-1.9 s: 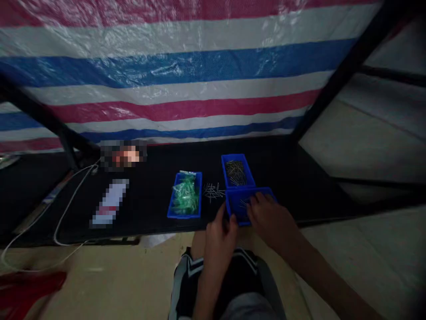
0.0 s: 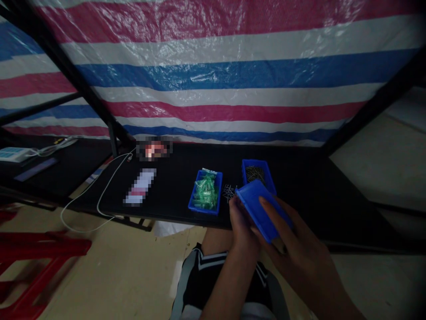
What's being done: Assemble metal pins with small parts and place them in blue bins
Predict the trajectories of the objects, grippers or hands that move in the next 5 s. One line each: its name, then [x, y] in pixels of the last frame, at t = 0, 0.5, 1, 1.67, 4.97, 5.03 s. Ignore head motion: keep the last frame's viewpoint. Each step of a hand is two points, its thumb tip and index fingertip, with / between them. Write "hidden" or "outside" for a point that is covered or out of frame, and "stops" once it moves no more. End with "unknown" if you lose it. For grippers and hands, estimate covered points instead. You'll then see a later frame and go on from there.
blue plastic bin: [264, 210] [241, 196] [242, 173] [257, 169] hidden [319, 212]
bunch of silver metal pins: hidden hidden hidden [238, 183] [234, 191] [234, 191]
right hand: [261, 230]/[262, 202] [249, 216]/[238, 188] [249, 190]/[239, 166] [254, 187]/[261, 161] unknown

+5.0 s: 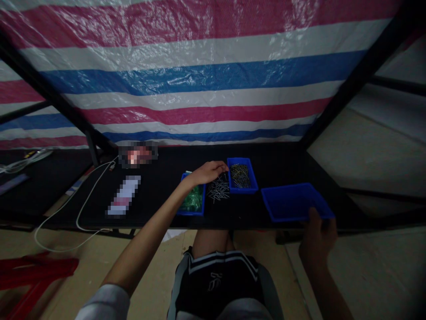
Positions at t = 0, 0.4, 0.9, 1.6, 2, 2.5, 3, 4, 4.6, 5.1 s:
blue plastic bin: [297, 203] [296, 204] [296, 205] [293, 206] [284, 208] [272, 211] [268, 210] stops
blue plastic bin: [242, 175] [242, 175] [242, 175] [242, 175] [242, 175] [242, 175] [242, 175] [243, 167] [225, 208] [227, 211]
bunch of brass-coloured metal pins: [241, 176] [241, 176] [241, 176] [241, 176] [241, 176] [241, 176] [241, 176] [242, 167] [225, 209] [223, 212]
left hand: [223, 167]/[228, 171] [219, 168]/[221, 170] [221, 170]/[225, 172] [223, 175]/[223, 179] [222, 175]/[223, 177] [222, 176]/[227, 175] [220, 179]/[225, 182] [220, 196]/[226, 199] [207, 201]/[225, 194] [210, 203]/[222, 195]

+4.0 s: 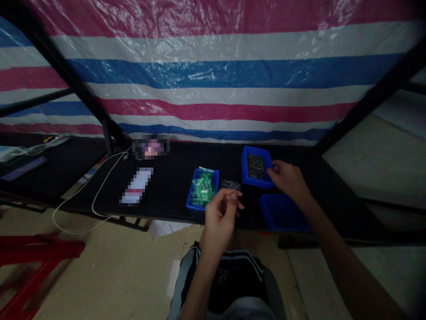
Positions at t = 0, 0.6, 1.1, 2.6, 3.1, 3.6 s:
blue plastic bin: [257, 167] [242, 206] [243, 210] hidden hidden [227, 260]
bunch of brass-coloured metal pins: [256, 167] [241, 207] [239, 210] hidden hidden [222, 278]
left hand: [239, 193]/[243, 197] [223, 198]/[239, 193] [225, 200]/[237, 193] unknown
right hand: [269, 168]/[268, 168] [260, 204]/[260, 187] [236, 213]/[229, 197] [210, 291]/[211, 291] [218, 262]/[210, 257] [217, 235]/[214, 240]

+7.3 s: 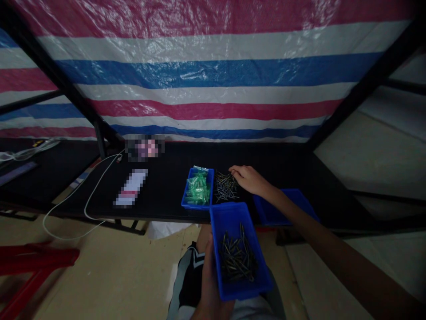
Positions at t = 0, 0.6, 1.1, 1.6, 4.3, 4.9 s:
blue plastic bin: [238, 249] [236, 239] [221, 210] [214, 174] [188, 158] [142, 191]
bunch of brass-coloured metal pins: [238, 257] [235, 244] [223, 215] hidden hidden [223, 177]
left hand: [218, 236]/[231, 234] [208, 225]/[219, 219] [199, 200]/[216, 194] [208, 168]/[206, 161] [174, 155]/[184, 147] [118, 196]/[135, 183]
right hand: [233, 172]/[227, 173] [252, 184]/[239, 182] [250, 191]/[240, 178] [236, 172]/[221, 163] unknown

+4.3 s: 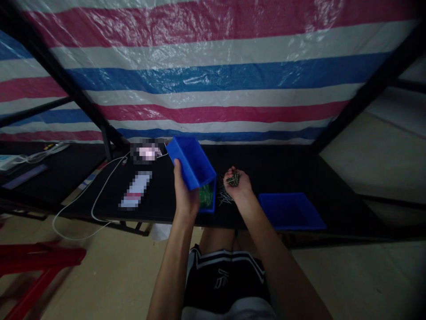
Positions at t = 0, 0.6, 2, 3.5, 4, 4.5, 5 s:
blue plastic bin: [291, 212] [291, 212] [291, 212] [291, 212] [291, 212] [291, 212] [281, 209]
blue plastic bin: [191, 162] [146, 195] [149, 207] [274, 154] [268, 171] [266, 170] [258, 173]
left hand: [177, 159]/[187, 150] [123, 199]/[140, 186] [126, 217]/[147, 194] [214, 221]/[201, 197] [209, 212]/[201, 192] stops

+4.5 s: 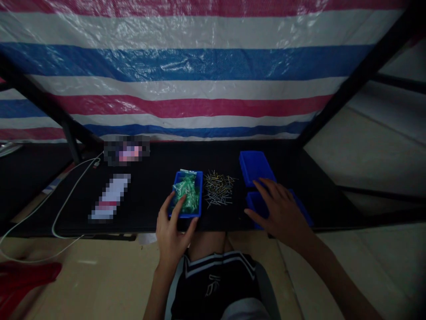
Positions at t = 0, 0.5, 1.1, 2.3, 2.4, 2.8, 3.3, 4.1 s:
blue plastic bin: [280, 210] [271, 209] [269, 210] [264, 212] [264, 212] [263, 213] [259, 214] [259, 214]
blue plastic bin: [256, 168] [248, 172] [243, 174] stops
right hand: [248, 207]/[254, 181] [241, 208]/[242, 189] [239, 209]/[241, 192] [240, 208]/[243, 190] [242, 207]/[244, 192] [243, 202]/[243, 192] [221, 167]/[213, 167] [211, 168]/[206, 173]

